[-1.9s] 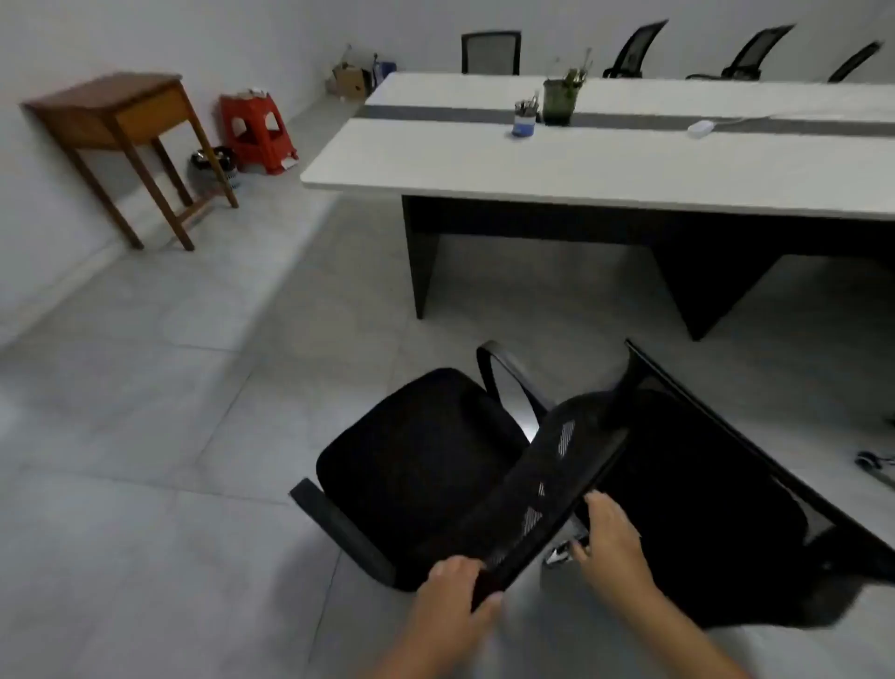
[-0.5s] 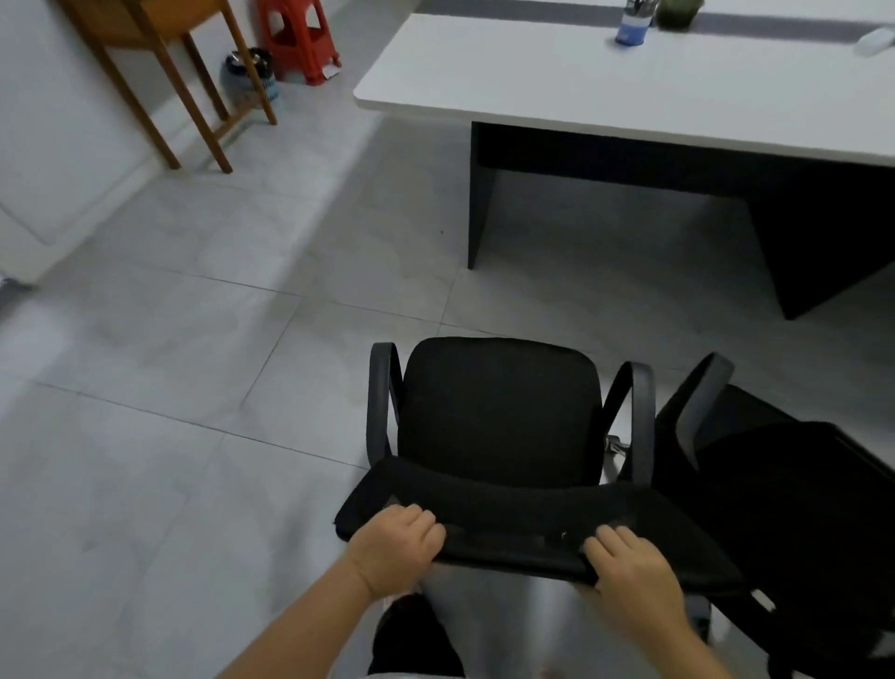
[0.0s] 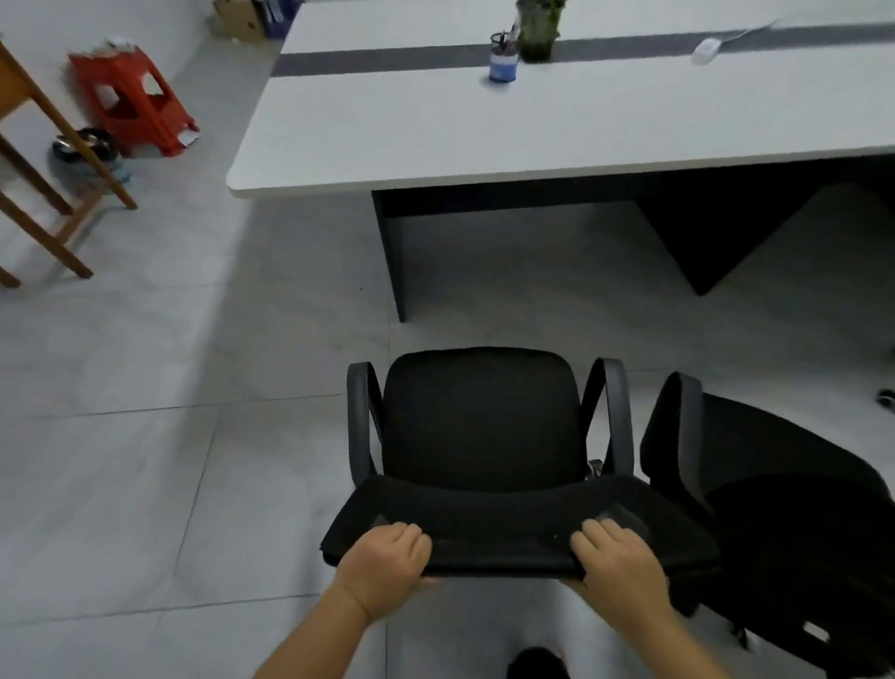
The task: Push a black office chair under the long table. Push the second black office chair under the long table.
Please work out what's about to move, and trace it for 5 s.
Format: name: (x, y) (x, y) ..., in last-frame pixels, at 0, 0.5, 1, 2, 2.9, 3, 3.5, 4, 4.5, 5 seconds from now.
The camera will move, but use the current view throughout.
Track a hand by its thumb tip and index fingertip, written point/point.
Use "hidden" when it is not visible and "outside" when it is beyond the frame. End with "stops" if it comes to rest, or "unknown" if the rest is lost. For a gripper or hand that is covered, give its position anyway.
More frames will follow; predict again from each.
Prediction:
black mesh office chair: (496, 469) (499, 367) (504, 300) (507, 269) (498, 264) stops
black mesh office chair: (783, 525) (783, 525) (783, 525) (783, 525) (783, 525) (783, 525) (783, 525) (783, 525) (783, 525) outside
left hand: (447, 556)/(422, 554) (450, 349)/(421, 357) (451, 294)/(444, 263) (476, 197)/(460, 190) (585, 290)/(590, 301) (602, 330)/(618, 324) outside outside outside outside
right hand: (577, 609)/(580, 573) (534, 382)/(535, 385) (533, 308)/(541, 282) (545, 183)/(543, 183) (595, 333)/(608, 346) (618, 384)/(629, 404) outside outside outside outside

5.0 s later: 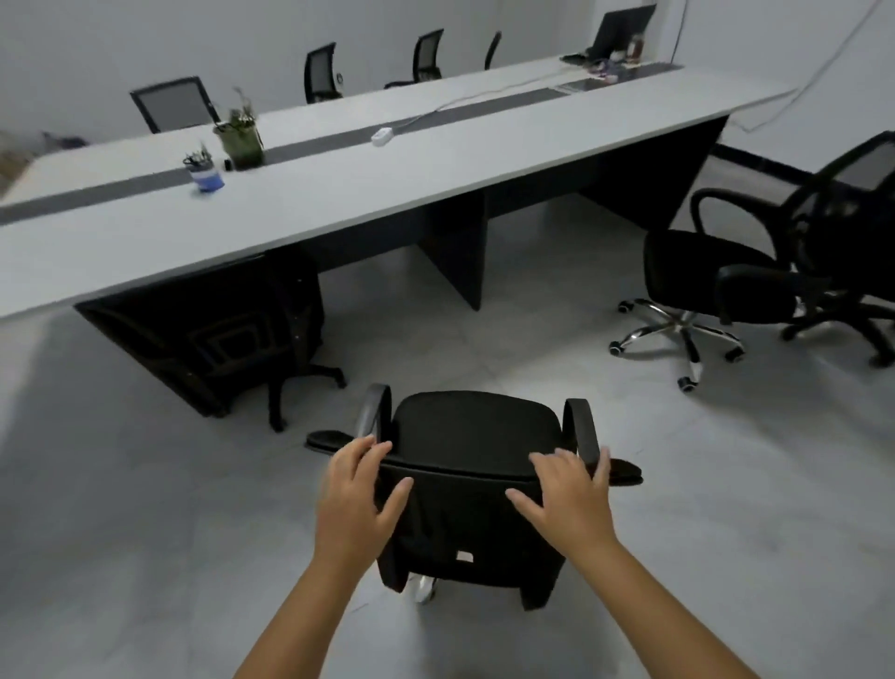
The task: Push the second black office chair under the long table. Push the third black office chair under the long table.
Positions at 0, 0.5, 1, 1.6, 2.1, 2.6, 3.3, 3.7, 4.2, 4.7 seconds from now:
black mesh office chair: (473, 483) (473, 459) (462, 386) (454, 324) (454, 290) (443, 281) (436, 264) (428, 257) (431, 257) (449, 245)
left hand: (406, 477)/(387, 449) (428, 417)/(397, 440) (443, 314)/(412, 344) (434, 246)/(409, 271) (437, 218)/(417, 230) (439, 202)/(419, 219) (421, 190)/(406, 203) (404, 188)/(388, 191) (410, 170)/(400, 188) (534, 206)/(538, 202)
right hand: (507, 487)/(538, 477) (514, 405)/(550, 425) (503, 306)/(530, 322) (483, 230)/(503, 249) (479, 205)/(499, 212) (479, 198)/(492, 199) (461, 193)/(472, 180) (439, 171)/(456, 174) (442, 178)/(454, 177) (574, 211)/(586, 213)

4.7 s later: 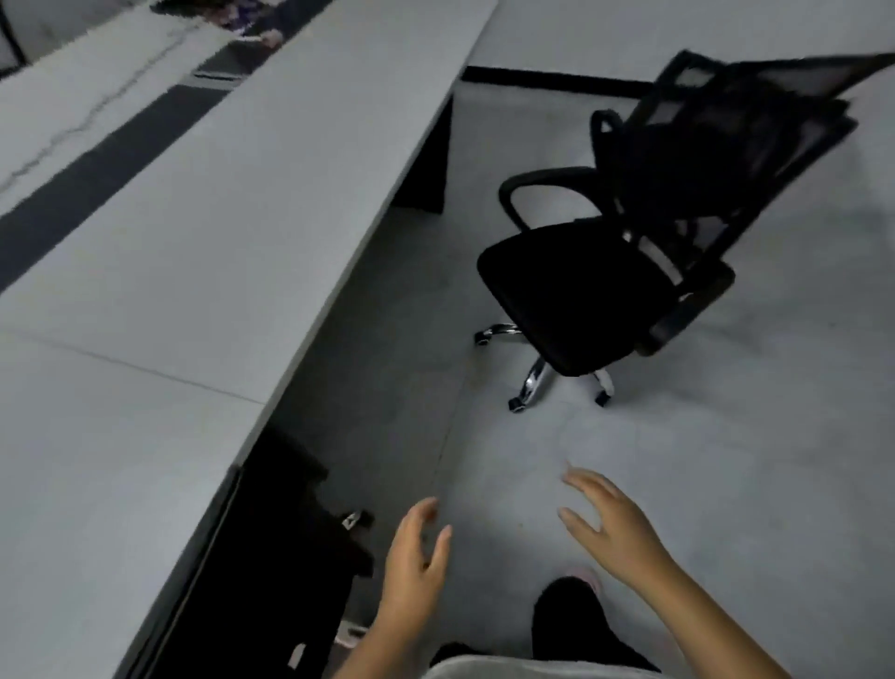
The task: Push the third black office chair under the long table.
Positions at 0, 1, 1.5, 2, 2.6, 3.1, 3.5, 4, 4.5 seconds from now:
black mesh office chair: (622, 273) (622, 273) (622, 273) (622, 273) (626, 243) (622, 248) (606, 262) (577, 278) (514, 256)
left hand: (453, 527)/(449, 503) (864, 258)/(865, 243) (894, 186)/(891, 175) (869, 142)/(862, 130) (855, 80)/(840, 85) (809, 94)/(792, 134) (799, 135)/(783, 178) (743, 205)/(723, 236) (625, 193)/(604, 240)
right hand: (553, 504)/(557, 471) outside outside outside/(894, 123) (789, 102)/(761, 92) (762, 115)/(744, 99) (730, 137)/(713, 124) (692, 177)/(689, 158) (595, 169)/(600, 166)

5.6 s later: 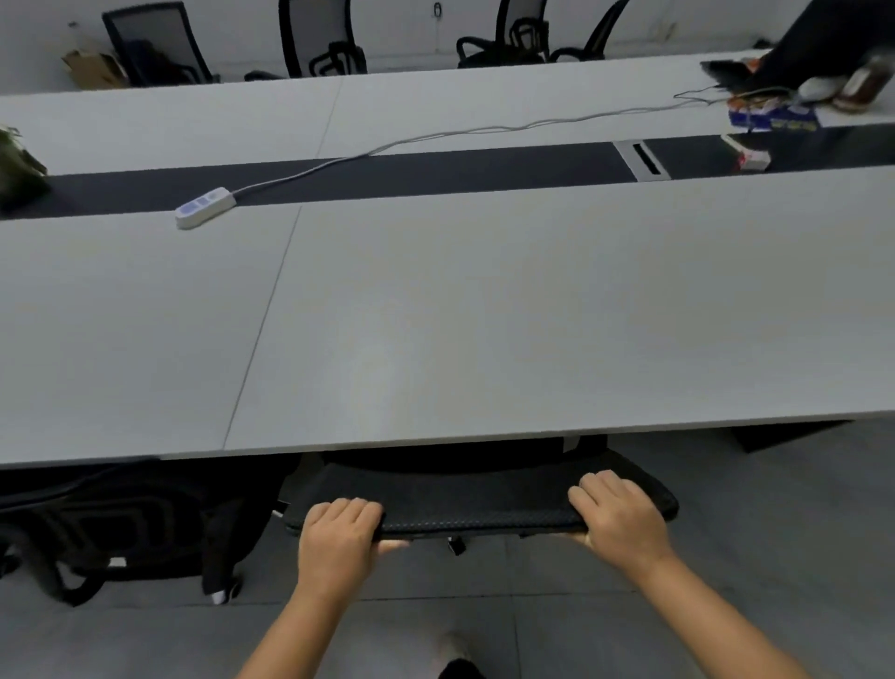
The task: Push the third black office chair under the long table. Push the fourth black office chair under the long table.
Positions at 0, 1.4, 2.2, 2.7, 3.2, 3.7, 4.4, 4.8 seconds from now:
black mesh office chair: (478, 493) (501, 500) stops
left hand: (410, 522)/(372, 514) (553, 582)/(553, 564) outside unknown
right hand: (547, 508)/(580, 504) (601, 578)/(611, 542) unknown

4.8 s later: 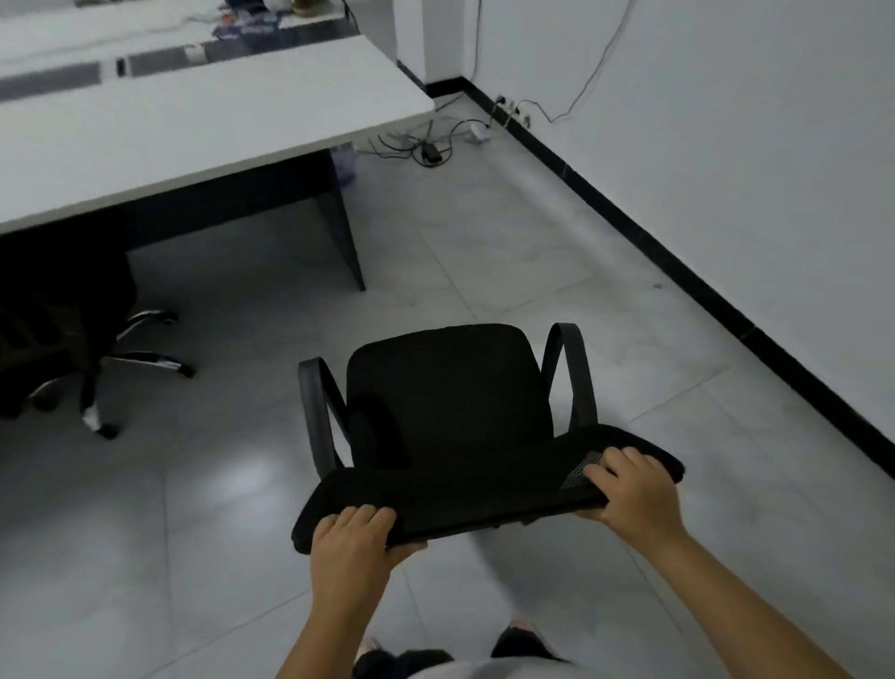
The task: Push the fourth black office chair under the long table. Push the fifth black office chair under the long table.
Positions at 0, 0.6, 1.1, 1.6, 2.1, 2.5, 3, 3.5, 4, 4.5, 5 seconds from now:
black mesh office chair: (459, 437) (400, 442) (255, 385) (183, 335) (164, 261) (177, 221) (170, 183) (188, 165) (188, 168) (319, 290) (319, 290)
left hand: (423, 514)/(395, 544) (370, 536)/(342, 560) (185, 460)/(187, 482) (146, 438)/(125, 413) (105, 311)/(110, 319) (126, 283)/(114, 264) (119, 207)/(114, 209) (137, 186)/(123, 183) (140, 158)/(150, 189) (254, 158)/(254, 148) (385, 193)/(394, 189)
right hand: (568, 491)/(594, 476) (498, 447)/(525, 440) (335, 392)/(374, 399) (263, 340)/(295, 338) (246, 276)/(266, 275) (248, 240)/(260, 233) (213, 172)/(247, 182) (238, 150)/(253, 157) (244, 181)/(256, 170) (271, 142)/(301, 175) (427, 207)/(445, 212)

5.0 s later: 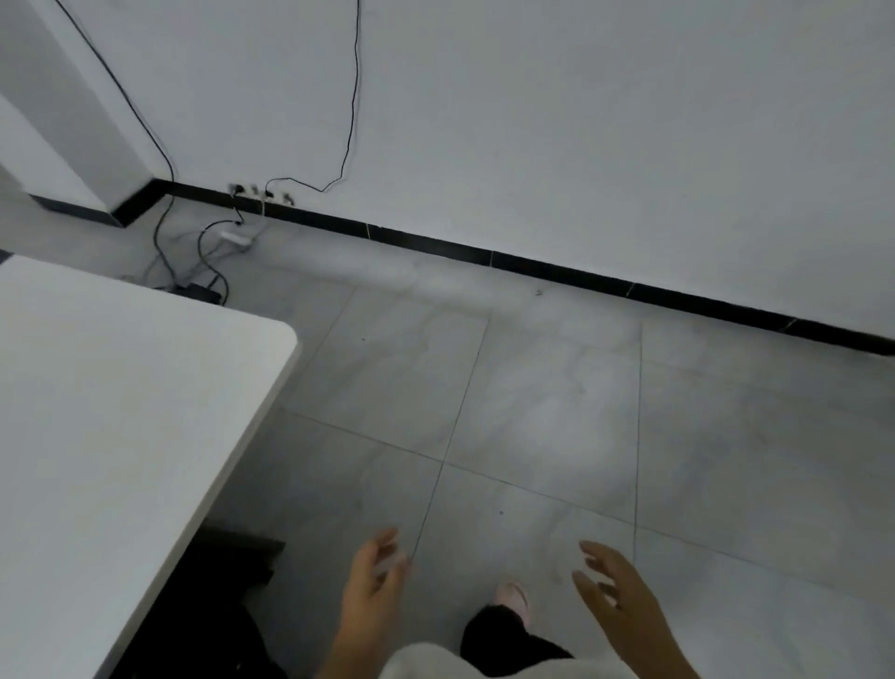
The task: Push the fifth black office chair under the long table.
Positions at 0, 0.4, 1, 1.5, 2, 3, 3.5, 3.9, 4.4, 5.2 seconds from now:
left hand: (403, 563)/(399, 536) (448, 394)/(435, 376) (332, 228)/(322, 202) (221, 153)/(209, 139) (113, 113)/(103, 110) outside outside outside outside outside
right hand: (552, 577)/(572, 553) (566, 408)/(577, 387) (433, 195)/(430, 189) (292, 115)/(285, 111) (188, 91)/(181, 86) (43, 73)/(40, 76) outside outside outside outside

